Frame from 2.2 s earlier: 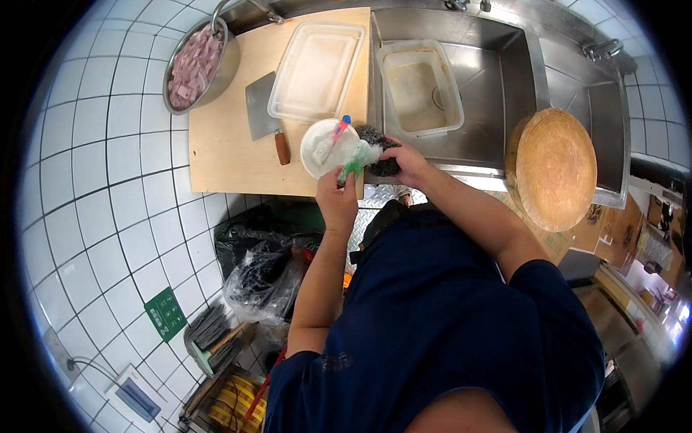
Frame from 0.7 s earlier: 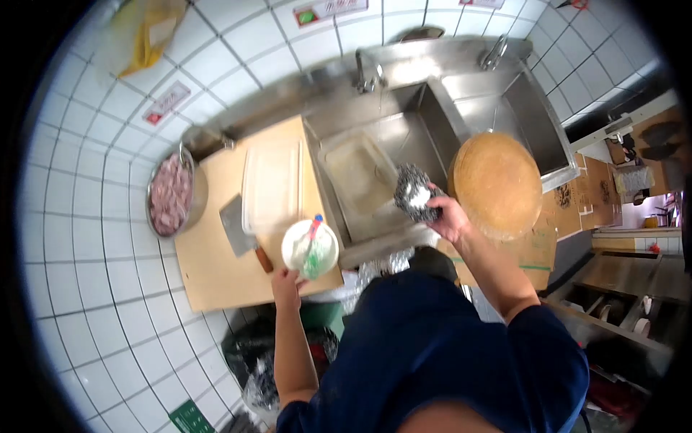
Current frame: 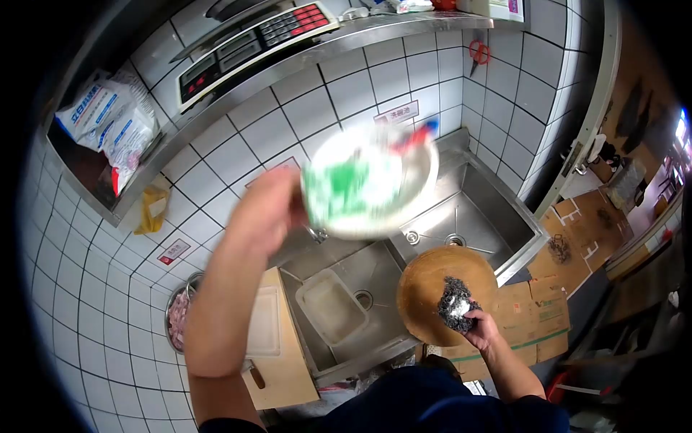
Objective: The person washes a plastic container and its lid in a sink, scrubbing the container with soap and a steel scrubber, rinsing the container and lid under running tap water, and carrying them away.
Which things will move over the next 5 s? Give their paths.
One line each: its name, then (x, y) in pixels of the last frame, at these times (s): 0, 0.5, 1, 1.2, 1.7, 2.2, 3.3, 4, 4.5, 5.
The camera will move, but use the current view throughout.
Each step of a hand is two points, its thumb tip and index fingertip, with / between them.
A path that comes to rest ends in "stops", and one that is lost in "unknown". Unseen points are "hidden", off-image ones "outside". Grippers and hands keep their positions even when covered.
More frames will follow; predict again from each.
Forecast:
translucent plastic container with blue handle: (331, 307) (331, 307) (331, 307) (331, 307) (331, 307) (331, 307) (331, 307) (333, 306) (346, 272) (342, 285)
steel wool scrubber: (456, 304) (485, 306) (482, 303) (469, 302) (411, 308) (381, 317) (384, 323) (373, 299) (403, 280) (392, 273)
left hand: (304, 168)/(320, 172) outside (428, 39)/(416, 31) (344, 204)/(337, 193) (323, 399)/(322, 403) outside outside (327, 327)/(324, 327) (330, 284)/(328, 283) (323, 299)/(322, 300)
right hand: (467, 316)/(462, 295) (497, 318)/(494, 300) (495, 313)/(490, 297) (483, 311)/(478, 295) (423, 319)/(423, 302) (392, 327)/(391, 309) (397, 330)/(395, 311) (379, 306)/(382, 291) (412, 286)/(412, 274) (401, 278)/(401, 266)

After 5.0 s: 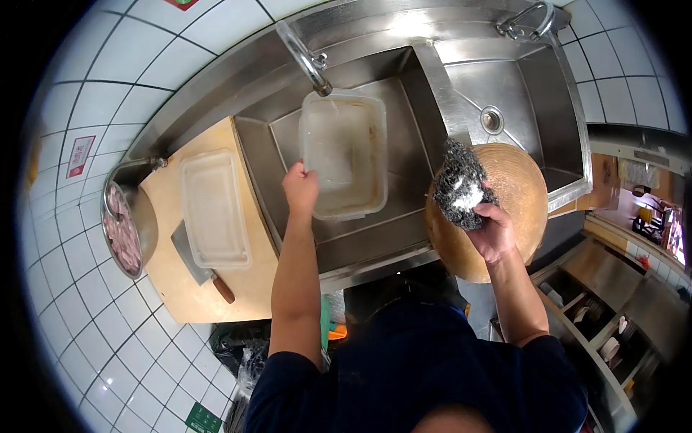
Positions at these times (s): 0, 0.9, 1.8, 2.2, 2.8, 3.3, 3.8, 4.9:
translucent plastic container with blue handle: (344, 155) (353, 143) (318, 204) (320, 195) (326, 188) (344, 205) (508, 181) (523, 168)
steel wool scrubber: (461, 186) (447, 193) (313, 179) (323, 214) (322, 191) (343, 207) (485, 170) (463, 177)
left hand: (310, 174)/(308, 176) (306, 164)/(298, 170) (290, 230)/(283, 240) (289, 227)/(280, 235) (283, 226)/(281, 227) (287, 228)/(286, 223) (502, 187)/(505, 184) (521, 164)/(520, 159)
right hand: (480, 208)/(477, 178) (466, 217)/(466, 183) (339, 194)/(322, 175) (336, 221)/(335, 220) (335, 214)/(329, 204) (364, 234)/(357, 222) (480, 202)/(476, 185) (458, 213)/(451, 183)

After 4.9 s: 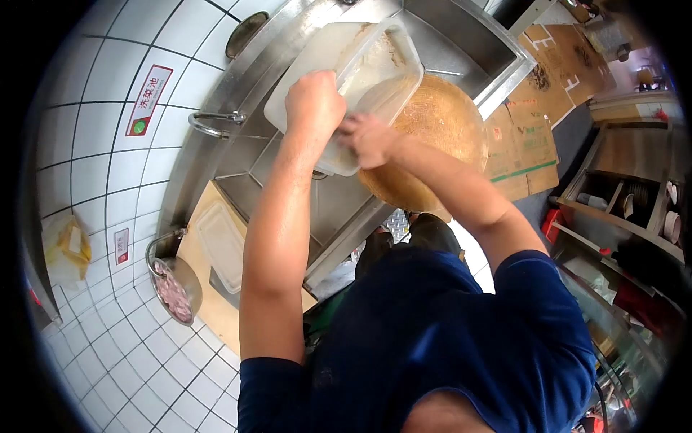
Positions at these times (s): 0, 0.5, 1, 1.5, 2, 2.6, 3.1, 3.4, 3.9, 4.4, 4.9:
translucent plastic container with blue handle: (353, 92) (340, 94) (343, 99) (328, 109) (348, 79) (341, 78) (333, 80) (325, 74) (319, 70) (310, 76) (340, 94)
steel wool scrubber: (344, 131) (327, 153) (346, 128) (363, 102) (347, 125) (373, 97) (342, 69) (327, 123) (336, 135) (340, 132) (346, 137)
left hand: (326, 93)/(329, 91) (316, 96)/(316, 93) (316, 96)/(317, 90) (301, 74)/(305, 67) (301, 134)/(267, 120) (313, 108)/(279, 84) (309, 120)/(277, 95) (297, 118)/(277, 102) (293, 108)/(260, 87) (286, 109)/(251, 89) (308, 78)/(294, 49)
right hand: (356, 158)/(340, 141) (347, 183)/(332, 163) (364, 180)/(341, 140) (382, 125)/(367, 112) (355, 159)/(344, 134) (393, 134)/(375, 115) (353, 91)/(343, 77) (337, 138)/(323, 128) (353, 165)/(336, 144) (362, 162)/(343, 143) (368, 161)/(359, 150)

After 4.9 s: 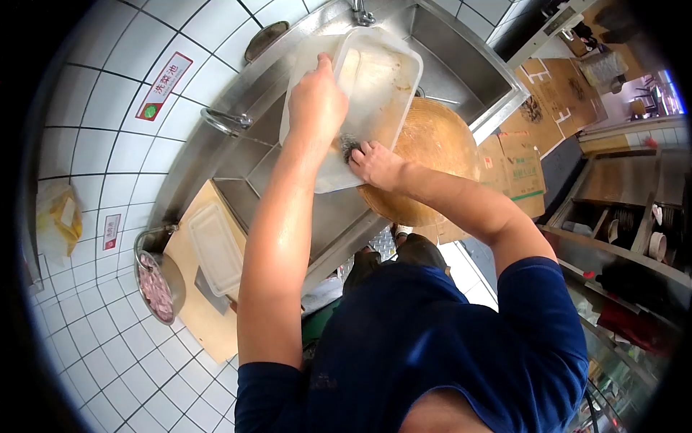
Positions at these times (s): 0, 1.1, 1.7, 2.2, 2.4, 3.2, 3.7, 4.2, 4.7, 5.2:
translucent plastic container with blue handle: (355, 106) (345, 116) (350, 109) (349, 109) (347, 109) (338, 114) (349, 98) (351, 93) (335, 103) (330, 106)
steel wool scrubber: (350, 149) (336, 170) (329, 134) (354, 134) (350, 144) (378, 121) (360, 150) (352, 144) (346, 150) (370, 119)
left hand: (329, 88)/(319, 59) (316, 172)/(287, 155) (314, 162)/(291, 136) (309, 153)/(283, 128) (305, 153)/(280, 128) (287, 115)/(273, 80) (327, 140)/(295, 122) (326, 132)/(296, 105) (315, 140)/(281, 119) (310, 139)/(275, 118)
right hand: (368, 174)/(361, 163) (349, 196)/(343, 185) (332, 148)/(322, 136) (364, 162)/(354, 150) (361, 171)/(351, 155) (386, 146)/(380, 134) (356, 173)/(352, 160) (366, 182)/(349, 164) (354, 181)/(344, 163) (390, 139)/(378, 126)

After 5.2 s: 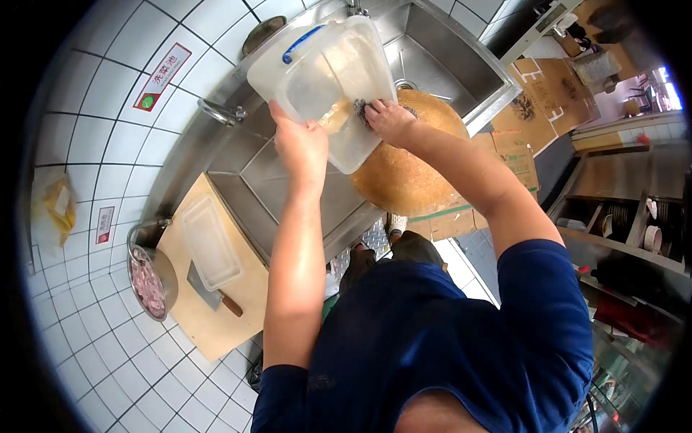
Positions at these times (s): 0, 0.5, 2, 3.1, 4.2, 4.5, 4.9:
translucent plastic container with blue handle: (325, 91) (339, 96) (314, 134) (276, 171) (271, 172) (278, 175) (273, 171)
steel wool scrubber: (364, 109) (351, 138) (331, 113) (269, 180) (296, 213) (311, 203) (265, 129)
left hand: (306, 123)/(272, 102) (304, 87)/(294, 72) (267, 185)/(261, 168) (263, 219)/(251, 203) (262, 222)/(252, 203) (272, 226)/(269, 215) (273, 213)/(272, 208)
right hand: (384, 129)/(372, 116) (365, 155)/(354, 144) (330, 135)/(334, 126) (252, 170)/(249, 175) (276, 212)/(276, 215) (309, 201)/(312, 197) (266, 127)/(255, 120)

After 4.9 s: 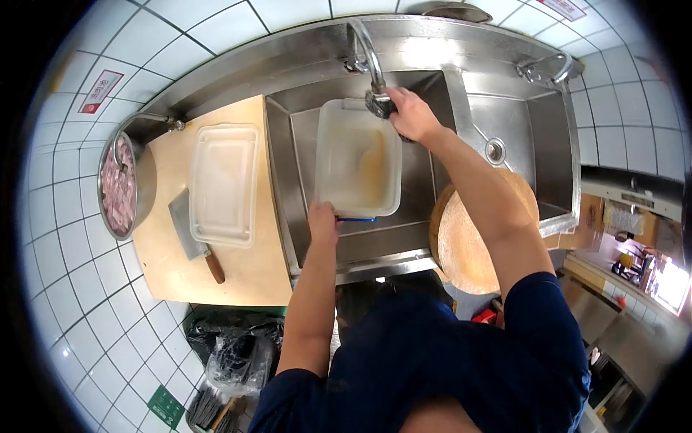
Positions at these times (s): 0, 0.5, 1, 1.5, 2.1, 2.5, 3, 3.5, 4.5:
translucent plastic container with blue handle: (358, 158) (352, 147) (352, 147) (352, 147) (352, 147) (364, 153) (356, 182) (360, 174) (386, 165)
steel wool scrubber: (379, 105) (350, 108) (399, 106) (355, 111) (307, 133) stops
left hand: (331, 204)/(330, 194) (361, 144)/(350, 142) (393, 118)/(377, 100) (364, 104)/(346, 97) (314, 122)/(293, 124) (338, 177)/(331, 168) (339, 195)/(336, 176) (324, 171)/(324, 153) (391, 108)/(384, 114)
right hand: (395, 112)/(386, 93) (365, 112)/(352, 87) (385, 113)/(369, 112) (374, 110)/(358, 107) (371, 94)/(368, 104) (379, 103)/(372, 110) (381, 106)/(366, 116) (398, 171)/(399, 172) (393, 166)/(415, 159)

